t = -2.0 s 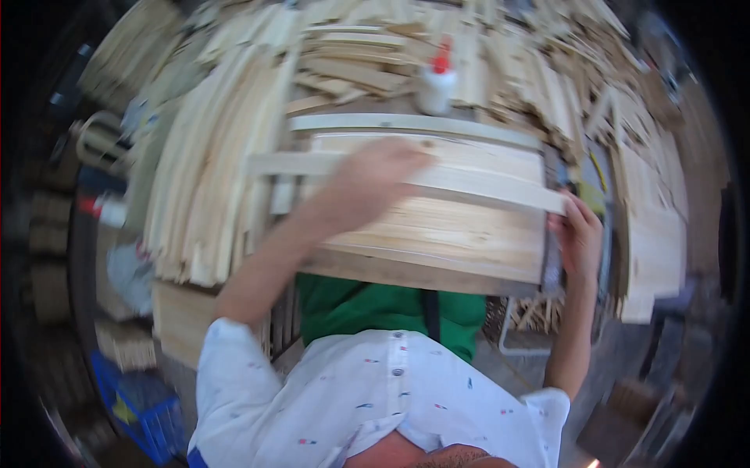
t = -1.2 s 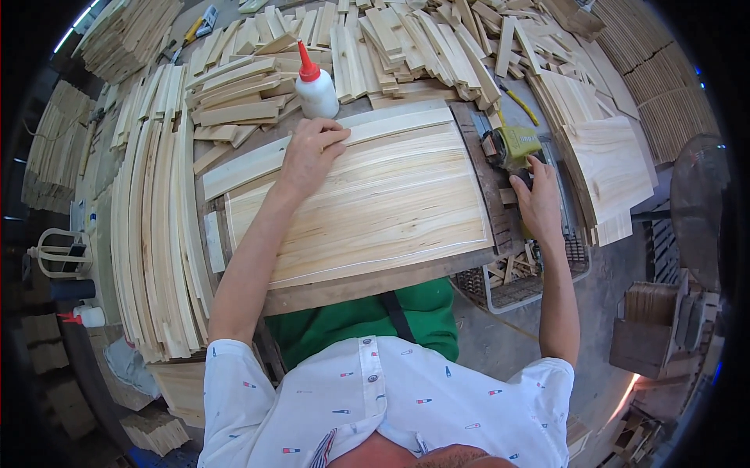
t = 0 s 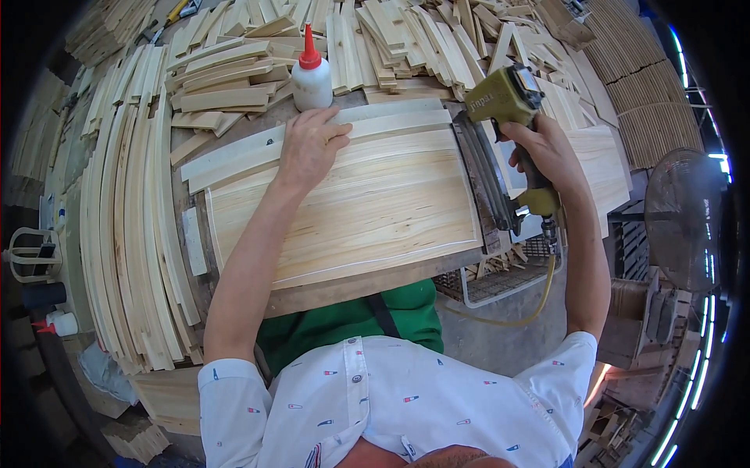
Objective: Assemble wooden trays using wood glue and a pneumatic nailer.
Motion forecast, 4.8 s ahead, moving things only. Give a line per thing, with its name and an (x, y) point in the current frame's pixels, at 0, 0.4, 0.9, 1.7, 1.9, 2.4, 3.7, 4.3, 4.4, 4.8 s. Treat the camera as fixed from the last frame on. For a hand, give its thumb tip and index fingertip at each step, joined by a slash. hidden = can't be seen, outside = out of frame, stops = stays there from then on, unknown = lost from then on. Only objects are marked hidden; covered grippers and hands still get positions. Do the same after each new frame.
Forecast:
long wooden strip: (316, 138) (314, 140) (310, 139) (293, 140) (295, 141) (285, 141) (321, 135) (305, 141) stops
green pneumatic nailer: (513, 122) (497, 115) (496, 113) (336, 114) (262, 128) (227, 139) (426, 108) (431, 111) (428, 111) (424, 112)
short wooden strip: hidden hidden hidden hidden hidden hidden hidden (200, 122) (202, 121) (213, 144)
left hand: (345, 140)/(348, 127) (343, 142)/(346, 129) (329, 147)/(335, 127) (201, 185)/(198, 181) (205, 183)/(203, 180) (204, 182)/(201, 181) (196, 186)/(196, 184) (209, 153)/(207, 136) (211, 135)/(213, 116) (239, 177)/(248, 159)
right hand: (507, 125)/(506, 128) (494, 118)/(496, 125) (489, 115)/(492, 122) (333, 136)/(347, 136) (255, 152)/(275, 152) (218, 160)/(240, 157) (417, 124)/(425, 134) (424, 125)/(433, 130) (421, 125)/(428, 129) (418, 126)/(428, 132)

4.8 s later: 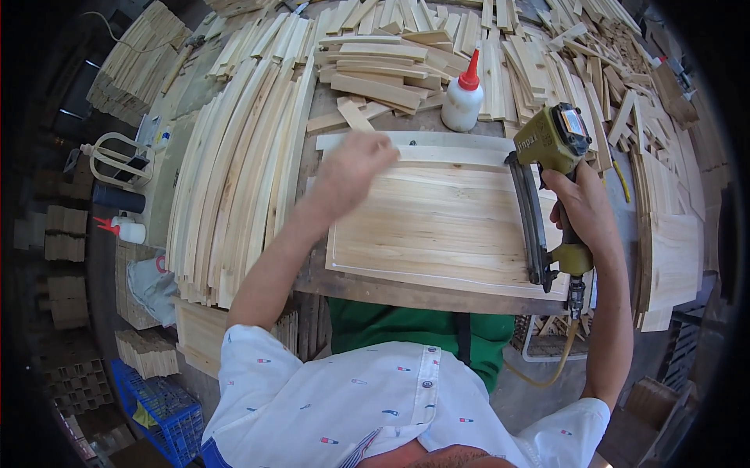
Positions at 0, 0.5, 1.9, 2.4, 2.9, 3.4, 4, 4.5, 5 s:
green pneumatic nailer: (555, 161) (554, 156) (616, 202) (623, 230) stops
short wooden strip: (361, 126) (378, 179) (334, 208) stops
short wooden strip: hidden hidden hidden (530, 69) (528, 102) (505, 195) (549, 233) (569, 234) (570, 235)
left hand: (374, 165)/(389, 151) (384, 180)/(370, 171) (348, 205)/(334, 187) (541, 113)/(529, 93) (520, 147)/(508, 122) (508, 210)/(492, 181) (550, 242)/(546, 208) (560, 259)/(565, 218) (554, 290)/(563, 235)
right hand: (549, 173)/(554, 181) (547, 169)/(553, 175) (607, 209)/(605, 215) (616, 240)/(615, 241) stops

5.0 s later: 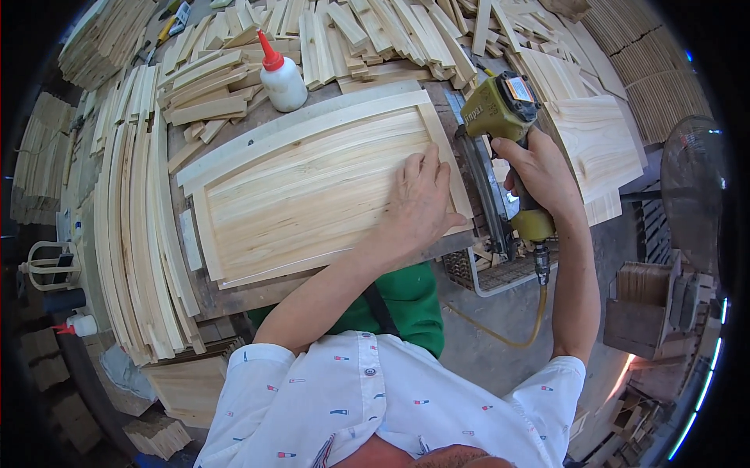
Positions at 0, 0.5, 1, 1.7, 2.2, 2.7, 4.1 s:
green pneumatic nailer: (506, 131) (485, 92) (504, 141) (540, 208) (541, 204) (539, 208) (532, 203)
long wooden strip: hidden hidden hidden hidden (166, 183) (151, 199) (341, 263)
left hand: (460, 222)/(444, 163) (460, 220)/(441, 150) (464, 220)/(438, 149) (466, 215)/(449, 157) (173, 164)/(165, 158) (151, 176)/(141, 168) (353, 268)/(367, 253)
right hand: (498, 141)/(505, 151) (477, 104)/(483, 115) (499, 153)/(502, 163) (539, 217)/(539, 215) (538, 215)/(539, 205) (533, 218)/(534, 212) (526, 212)/(528, 218)

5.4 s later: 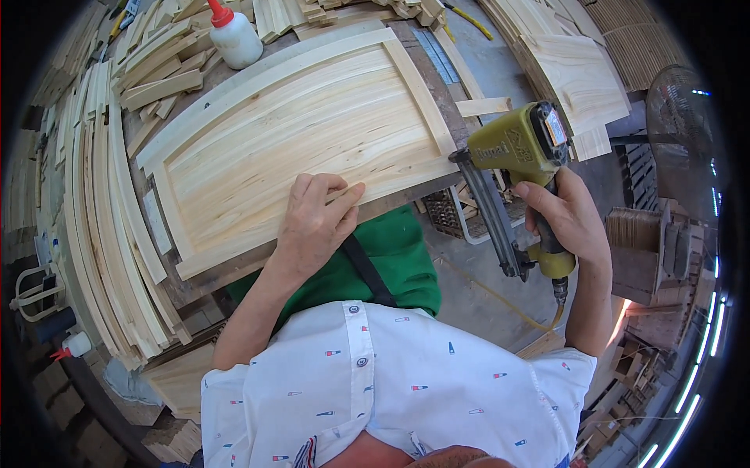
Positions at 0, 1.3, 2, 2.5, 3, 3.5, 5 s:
green pneumatic nailer: (530, 164) (523, 114) (499, 111) (493, 103) (81, 215) (91, 203) (163, 300)
long wooden strip: (316, 211) (311, 213) (295, 221) (305, 210) stops
left hand: (346, 206)/(362, 188) (338, 223)/(323, 176) (317, 235)/(298, 187) (212, 267)/(195, 233) (220, 266)/(198, 229) (222, 268)/(194, 226) (218, 264)/(172, 215)
right hand: (521, 184)/(523, 184) (538, 110)/(531, 122) (525, 107)/(522, 121) (516, 94)/(519, 109) (154, 149)/(177, 135) (143, 154)/(165, 139) (283, 234)/(300, 213)

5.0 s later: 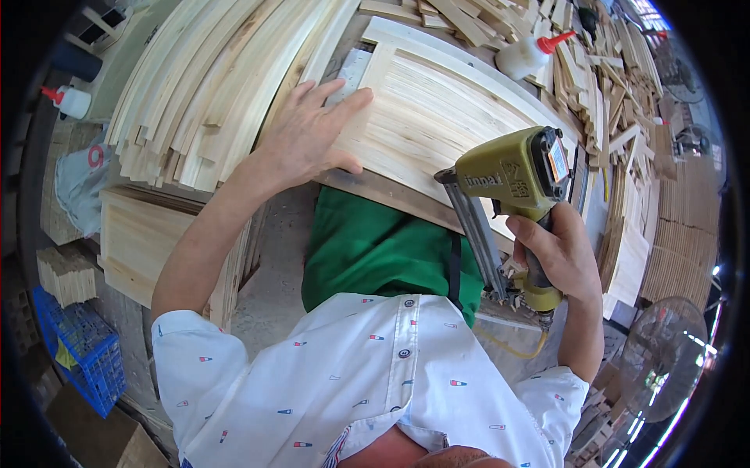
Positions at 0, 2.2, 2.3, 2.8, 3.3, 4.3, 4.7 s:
long wooden strip: (483, 80) (483, 80) (483, 80) (489, 90) (511, 101) (173, 207) (172, 205)
green pneumatic nailer: (521, 193) (590, 204) (586, 203) (594, 215) stops
wooden base panel: (455, 135) (455, 135) (455, 135) (454, 144) (478, 161) (167, 271) (163, 268)
short wooden strip: (369, 84) (369, 84) (369, 84) (369, 84) (373, 98) (99, 248) (102, 238)
short wooden strip: (567, 200) (567, 200) (567, 200) (570, 194) (593, 230) (236, 297) (226, 285)
long wooden strip: (422, 181) (422, 181) (422, 181) (422, 181) (439, 200) (164, 312) (160, 313)
left hand: (357, 171)/(369, 93) (325, 167)/(334, 123) (324, 171)/(333, 125) (394, 222)/(398, 200) (477, 223)/(478, 201) (161, 306)/(156, 302) (155, 295)/(149, 293)
right hand: (513, 221)/(516, 216) (583, 220)/(599, 216) (577, 221)/(595, 215) (554, 204)/(565, 195) (578, 219)/(585, 207) (249, 240)/(246, 222) (237, 231)/(229, 220)

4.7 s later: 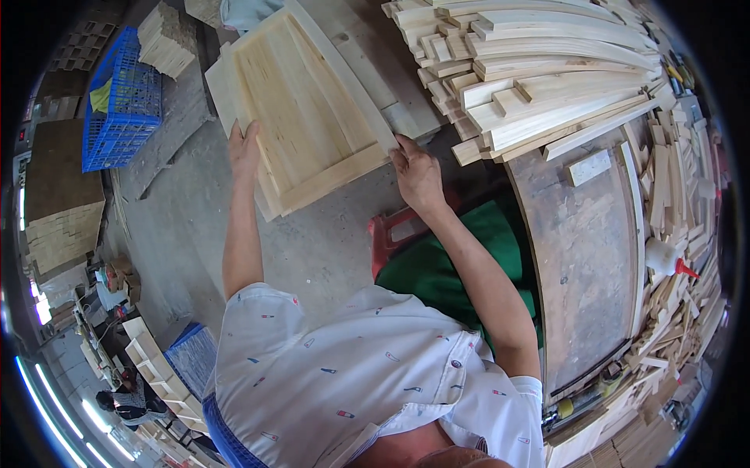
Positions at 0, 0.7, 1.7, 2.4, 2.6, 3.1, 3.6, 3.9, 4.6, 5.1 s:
wooden base panel: (295, 110) (366, 108) stops
wooden panel with knots: (582, 450) (582, 450) (577, 444) (592, 398) (602, 332) (588, 291) (590, 283) stops
white glue bottle with red nozzle: (663, 259) (663, 259) (663, 259) (663, 259) (663, 259) (663, 259) (663, 259) (663, 259) (664, 251) (649, 295)
left hand: (254, 121)/(247, 115) (393, 125)/(397, 108) (592, 406)/(603, 391) (642, 307)/(647, 293) (624, 182)/(624, 167) (593, 175)/(602, 155) (543, 211)/(567, 190) (530, 207)/(556, 186) (651, 265)/(675, 236) (642, 315)/(661, 277)
right hand: (396, 152)/(396, 137) (499, 255)/(493, 255) (548, 434)/(543, 441) (546, 434)/(553, 425) (559, 392)/(562, 382) (554, 364)/(553, 354) (553, 362)/(543, 351) (552, 363)/(542, 352) (560, 353)/(558, 340) (617, 340)/(623, 325)

